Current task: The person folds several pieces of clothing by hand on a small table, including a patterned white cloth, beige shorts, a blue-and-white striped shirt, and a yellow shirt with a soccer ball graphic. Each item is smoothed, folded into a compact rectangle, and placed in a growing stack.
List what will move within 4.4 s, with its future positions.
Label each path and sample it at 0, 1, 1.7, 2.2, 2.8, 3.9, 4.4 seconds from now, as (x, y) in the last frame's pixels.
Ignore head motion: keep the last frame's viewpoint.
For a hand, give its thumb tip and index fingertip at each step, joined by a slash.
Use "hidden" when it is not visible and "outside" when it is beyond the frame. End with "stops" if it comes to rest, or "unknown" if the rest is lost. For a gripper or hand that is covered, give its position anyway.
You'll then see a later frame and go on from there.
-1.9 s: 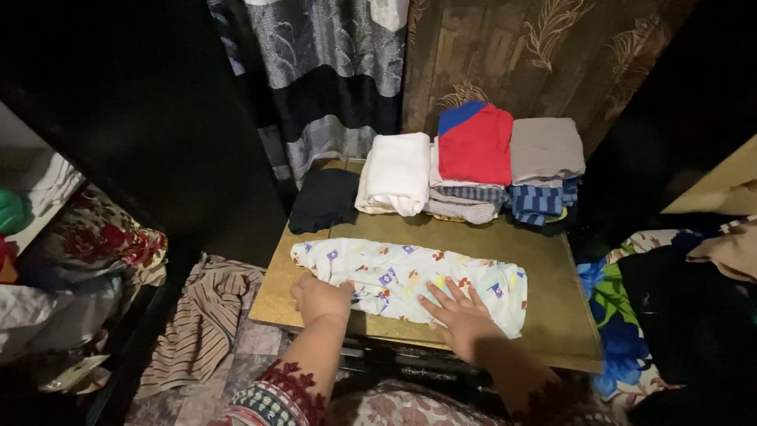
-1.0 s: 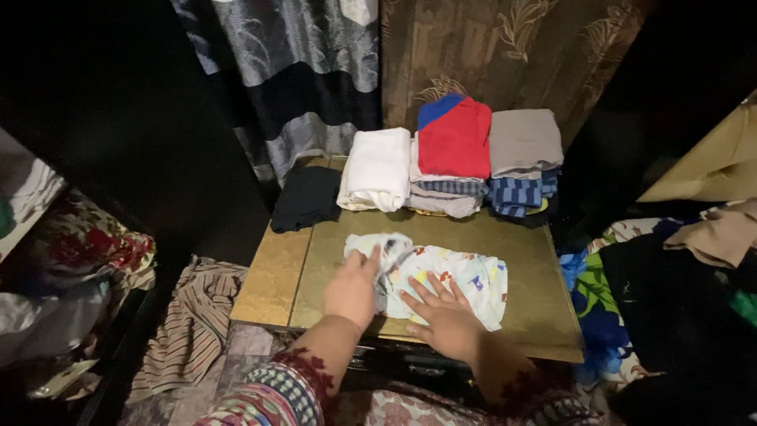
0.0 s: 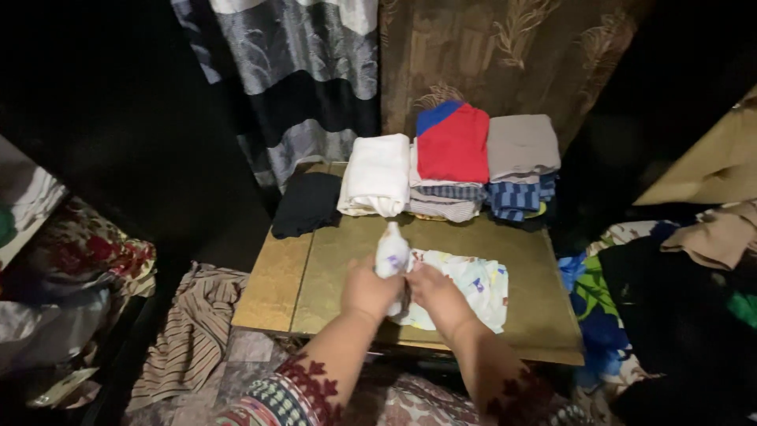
white patterned cloth: (438, 278) (456, 259) (435, 260) (449, 222) (530, 129) (530, 135) (531, 127)
left hand: (399, 276)/(386, 262) (447, 258)/(449, 253) (418, 241)/(402, 223) (443, 214)/(415, 207) (518, 169)/(519, 131) (520, 182)/(510, 123) (558, 233)/(532, 164)
right hand: (411, 271)/(401, 272) (460, 245)/(441, 249) (432, 262)/(436, 246) (460, 239)/(455, 224) (554, 140)/(537, 140) (552, 181)/(550, 153) (609, 211)/(613, 195)

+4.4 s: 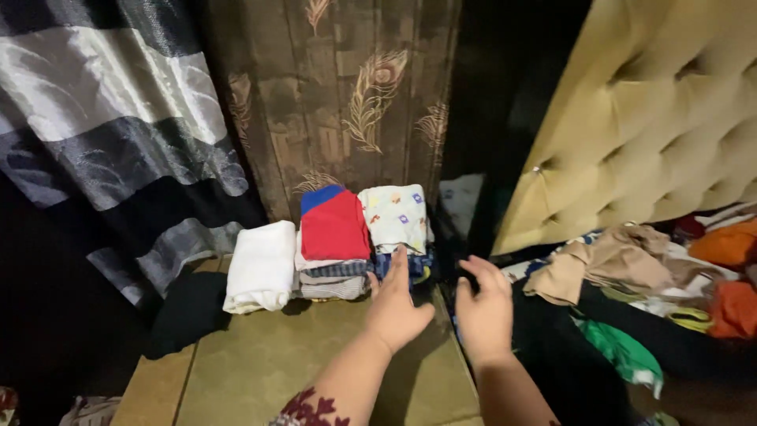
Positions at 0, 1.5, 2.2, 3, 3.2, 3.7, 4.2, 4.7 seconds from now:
beige shorts: (597, 265) (563, 293) (458, 315) (264, 346) (273, 338) (294, 352) (296, 368) (300, 368)
left hand: (430, 306)/(397, 245) (494, 314)/(510, 290) (350, 349)/(371, 337) (218, 321)/(252, 310) (230, 328)/(233, 308) (242, 376)/(254, 336) (216, 342)/(199, 308) (202, 305)/(231, 288)
right hand: (465, 280)/(465, 264) (508, 349)/(488, 340) (509, 310)/(496, 287) (304, 408)/(285, 390) (286, 395)/(315, 382) (356, 332)/(327, 324) (349, 367)/(391, 283) (365, 329)/(359, 325)

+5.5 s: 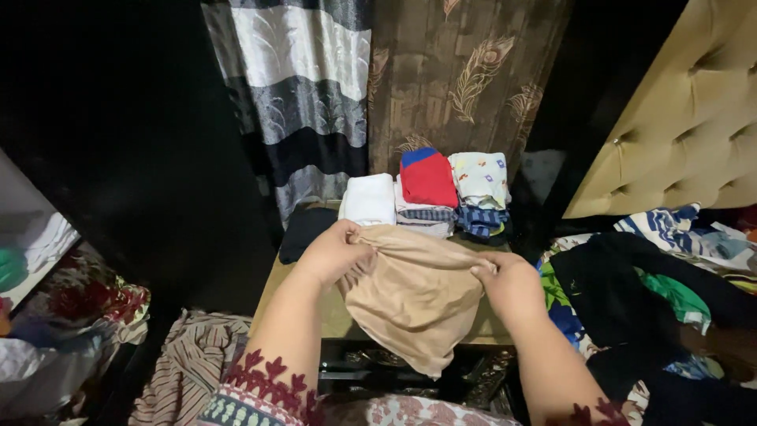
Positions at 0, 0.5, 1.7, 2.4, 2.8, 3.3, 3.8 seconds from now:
beige shorts: (414, 293) (451, 263) (373, 287) (369, 287) (368, 289) (390, 308) (393, 301)
left hand: (371, 249)/(364, 236) (417, 201)/(419, 198) (291, 308)/(297, 292) (308, 329)/(317, 295) (329, 334)/(333, 327) (331, 309)/(324, 308) (330, 306)/(322, 305)
right hand: (474, 269)/(481, 257) (516, 258)/(512, 266) (386, 344)/(381, 325) (453, 310)/(439, 289) (458, 301)/(448, 296) (474, 328)/(465, 315) (363, 352)/(354, 313)

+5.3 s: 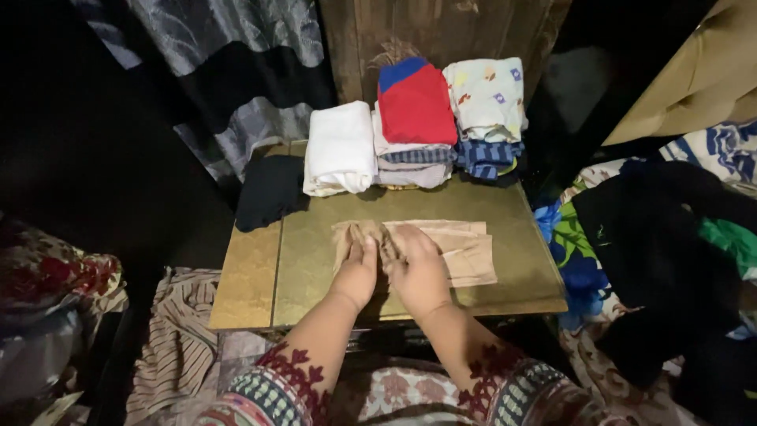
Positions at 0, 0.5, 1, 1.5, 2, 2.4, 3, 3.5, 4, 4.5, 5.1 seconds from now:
beige shorts: (408, 251) (412, 253) (414, 251) (411, 248) (421, 247) (439, 240) (448, 249) (437, 250) (342, 202) (265, 162) (288, 179)
left hand: (370, 239)/(360, 237) (352, 263)/(342, 265) (382, 259)/(374, 239) (388, 260)/(389, 252) (391, 239)/(395, 260) (422, 255)/(415, 232) (446, 278)/(447, 250) (438, 259)/(429, 265) (330, 212)/(332, 198) (249, 176)/(244, 158) (285, 198)/(276, 168)
right hand: (401, 261)/(399, 232) (377, 279)/(383, 243) (380, 247)/(384, 238) (420, 247)/(419, 231) (407, 275)/(405, 248) (456, 247)/(461, 221) (453, 268)/(449, 236) (434, 280)/(434, 245) (359, 217)/(381, 187) (285, 181)/(275, 154) (300, 193)/(293, 175)

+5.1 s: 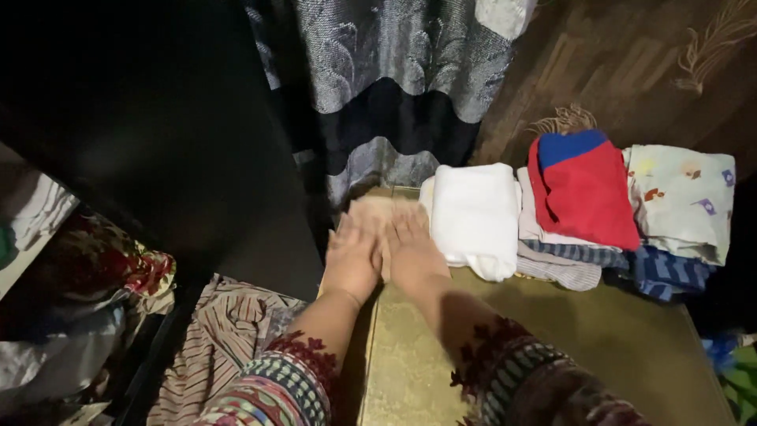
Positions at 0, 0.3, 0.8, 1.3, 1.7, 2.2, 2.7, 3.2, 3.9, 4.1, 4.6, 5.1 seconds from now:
blue-and-white striped shirt: outside outside outside outside outside outside outside outside outside outside outside (576, 383)
left hand: (377, 251)/(375, 216) (377, 254)/(372, 221) (396, 250)/(390, 216) (540, 324)/(514, 268) (734, 387)/(681, 314) outside outside outside outside outside (675, 361)/(686, 359) (465, 348)/(478, 351)
right hand: (396, 250)/(390, 225) (398, 259)/(392, 232) (446, 270)/(441, 234) (618, 344)/(631, 302) outside outside outside outside outside outside outside (600, 414)/(612, 384)

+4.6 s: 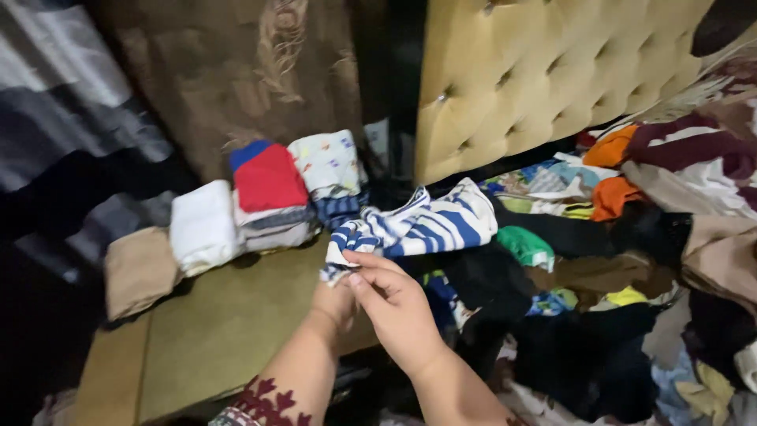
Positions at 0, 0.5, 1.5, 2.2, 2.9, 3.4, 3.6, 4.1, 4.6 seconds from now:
blue-and-white striped shirt: (414, 228) (286, 311) (277, 334) (256, 325) (232, 316) (165, 270) (182, 286) (181, 336) (181, 357)
left hand: (357, 268)/(364, 263) (209, 326)/(227, 326) (231, 325)/(228, 317) (165, 310)/(166, 297) (146, 296)/(147, 284) outside (31, 230)/(50, 217) (108, 249)/(122, 231) (128, 244)/(139, 267)
right hand: (355, 283)/(345, 285) (309, 322)/(318, 300) (314, 286)/(313, 253) (298, 280)/(310, 267) (286, 247)/(289, 244) (248, 142)/(252, 143) (240, 175)/(247, 180) (185, 308)/(168, 308) (187, 272)/(177, 267)

